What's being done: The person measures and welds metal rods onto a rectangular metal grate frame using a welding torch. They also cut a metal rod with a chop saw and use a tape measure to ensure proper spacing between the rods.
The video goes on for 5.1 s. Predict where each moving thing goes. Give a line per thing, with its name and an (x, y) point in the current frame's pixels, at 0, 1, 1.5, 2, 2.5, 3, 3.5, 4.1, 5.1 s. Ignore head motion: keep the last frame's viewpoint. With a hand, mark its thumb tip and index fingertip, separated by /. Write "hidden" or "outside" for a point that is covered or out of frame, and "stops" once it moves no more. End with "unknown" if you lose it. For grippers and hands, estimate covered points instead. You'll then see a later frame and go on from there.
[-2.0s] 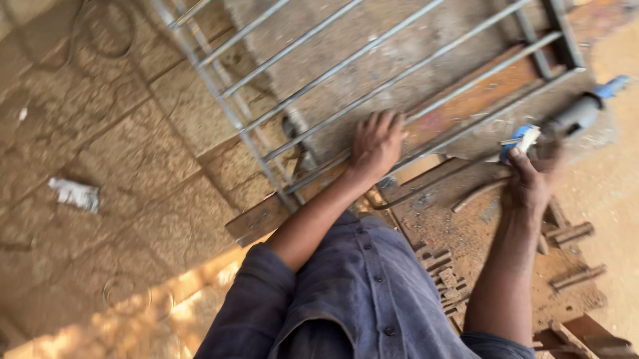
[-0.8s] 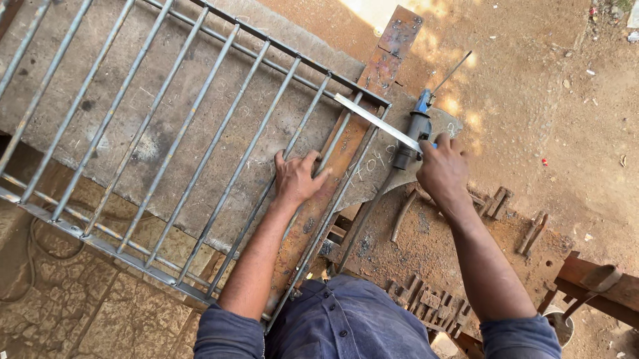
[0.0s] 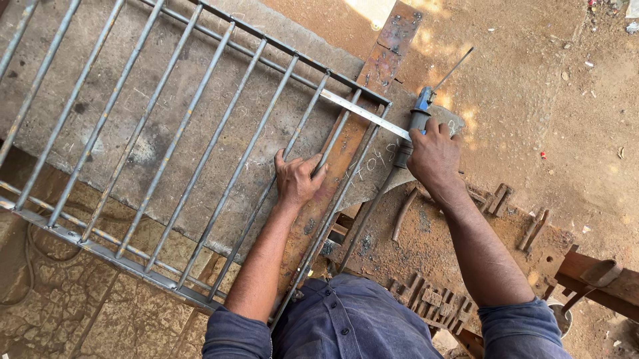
blue and white tape measure: (419, 142) (454, 152) (450, 157) (439, 146) (443, 154) stops
blue and black welding electrode holder: (417, 122) (417, 122) (417, 122) (417, 122) (412, 117) (385, 153) (378, 153) stops
right hand: (423, 152)/(416, 139) (456, 166)/(447, 152) (444, 161)/(441, 146) (427, 142)/(440, 125) (408, 138)/(434, 112) (391, 176)/(394, 142) stops

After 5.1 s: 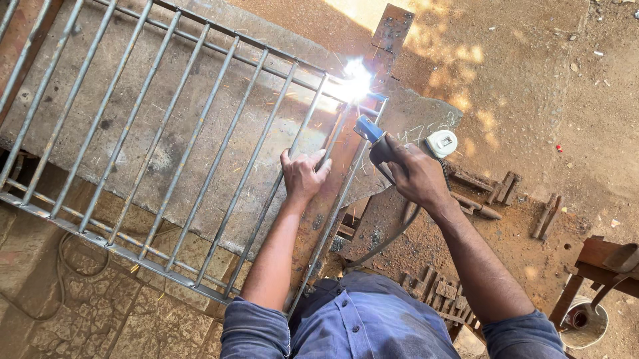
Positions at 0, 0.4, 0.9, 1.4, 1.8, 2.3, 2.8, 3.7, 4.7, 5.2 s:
blue and white tape measure: (441, 144) (441, 144) (441, 144) (441, 144) (441, 144) (437, 141) (399, 176) (245, 347) (260, 295) (262, 293)
blue and black welding electrode holder: (380, 145) (381, 143) (381, 144) (424, 122) (410, 116) (398, 144) stops
left hand: (329, 160)/(322, 151) (329, 160)/(322, 152) (329, 160)/(322, 152) (327, 160)/(321, 153) (327, 163)/(321, 154) (325, 218)/(305, 201) (298, 295)/(280, 285) (183, 313)/(176, 312) (206, 214)/(203, 211) (206, 217)/(208, 208)
right hand: (390, 167)/(390, 135) (390, 165)/(390, 133) (391, 165)/(392, 134) (413, 144)/(435, 112) (398, 151)/(411, 119) (430, 145)/(442, 124) (402, 172)/(402, 156) (248, 349)/(247, 327) (254, 304)/(255, 285) (248, 306)/(256, 290)

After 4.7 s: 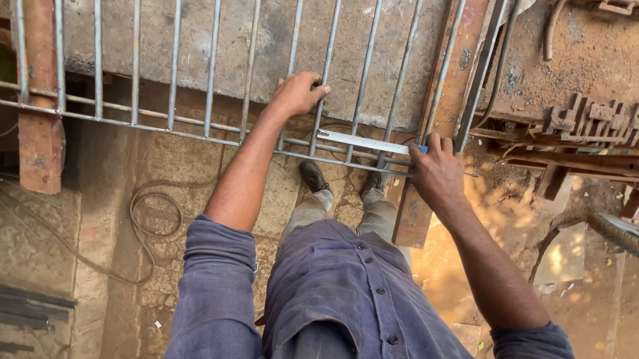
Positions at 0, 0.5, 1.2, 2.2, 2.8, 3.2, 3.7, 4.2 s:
blue and white tape measure: (422, 153) (424, 150) (424, 145) (417, 71) stops
blue and black welding electrode holder: outside outside outside outside (493, 21) (453, 86) (406, 163) (400, 154)
right hand: (415, 165)/(412, 146) (412, 167)/(417, 148) (420, 160)/(416, 143) outside unknown

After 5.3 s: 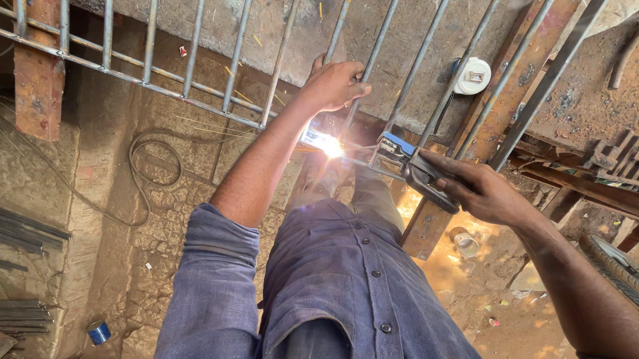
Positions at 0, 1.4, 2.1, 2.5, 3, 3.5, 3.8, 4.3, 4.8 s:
blue and white tape measure: (471, 76) (471, 76) (471, 76) (467, 78) (491, 93) (363, 167) (405, 170) (400, 131) (394, 131)
blue and black welding electrode holder: (419, 172) outside outside (609, 12) stops
left hand: (367, 89)/(355, 83) (366, 91)/(356, 76) (363, 91)/(352, 80) (363, 90)/(352, 82) (306, 84)/(307, 69) (335, 159)/(330, 159) (277, 135)/(271, 133) (305, 133)/(310, 140) (302, 135)/(300, 136)
right hand: (441, 183)/(427, 155) outside (586, 28)/(616, 4) (470, 93)/(480, 51) (475, 114)/(504, 73) (353, 183)/(349, 168) (398, 176)/(390, 156) (399, 149)/(389, 124) (395, 146)/(386, 124)

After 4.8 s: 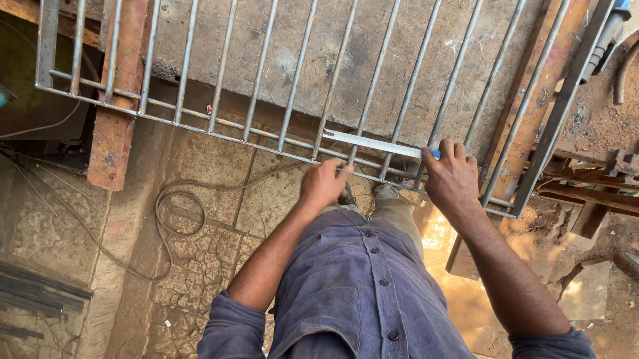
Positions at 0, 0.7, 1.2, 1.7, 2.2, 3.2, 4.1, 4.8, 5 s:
blue and white tape measure: (433, 155) (432, 158) (455, 159) (469, 169) (491, 154) (468, 102) stops
blue and black welding electrode holder: (606, 39) (606, 39) (606, 39) (606, 39) (606, 39) (608, 30) hidden (425, 177) (423, 179)
left hand: (349, 165)/(345, 167) (377, 96)/(364, 93) (375, 95)/(362, 90) (376, 94)/(362, 94) (374, 96)/(358, 97) stops
right hand: (438, 167)/(427, 148) (436, 173)/(427, 151) (459, 169)/(442, 155) (475, 184)/(461, 163) (481, 162)/(474, 143) (600, 47)/(623, 31) unknown

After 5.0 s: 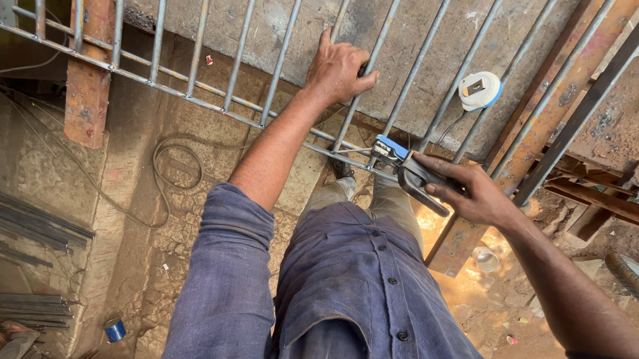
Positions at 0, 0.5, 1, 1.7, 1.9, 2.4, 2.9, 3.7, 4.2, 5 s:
blue and white tape measure: (480, 91) (480, 91) (480, 91) (480, 91) (480, 91) (480, 91) (480, 91) (480, 91) (491, 97) (542, 205)
blue and black welding electrode holder: (413, 173) (413, 172) (411, 171) (414, 169) (427, 167) (634, 213) outside outside outside hidden
left hand: (373, 73)/(361, 66) (374, 73)/(359, 69) (375, 72)/(360, 70) (374, 74)/(358, 70) (374, 73)/(359, 69) (373, 73)/(359, 69) (367, 76)/(352, 67) (383, 78)/(350, 71) (393, 67)/(381, 40) (468, 134)/(488, 91)
right hand: (428, 191)/(417, 157) (427, 189)/(416, 155) (428, 189)/(416, 157) (429, 186)/(416, 153) (447, 184)/(434, 153) (606, 179)/(625, 131) outside (630, 25)/outside (482, 114)/(491, 72) (523, 206)/(528, 191)

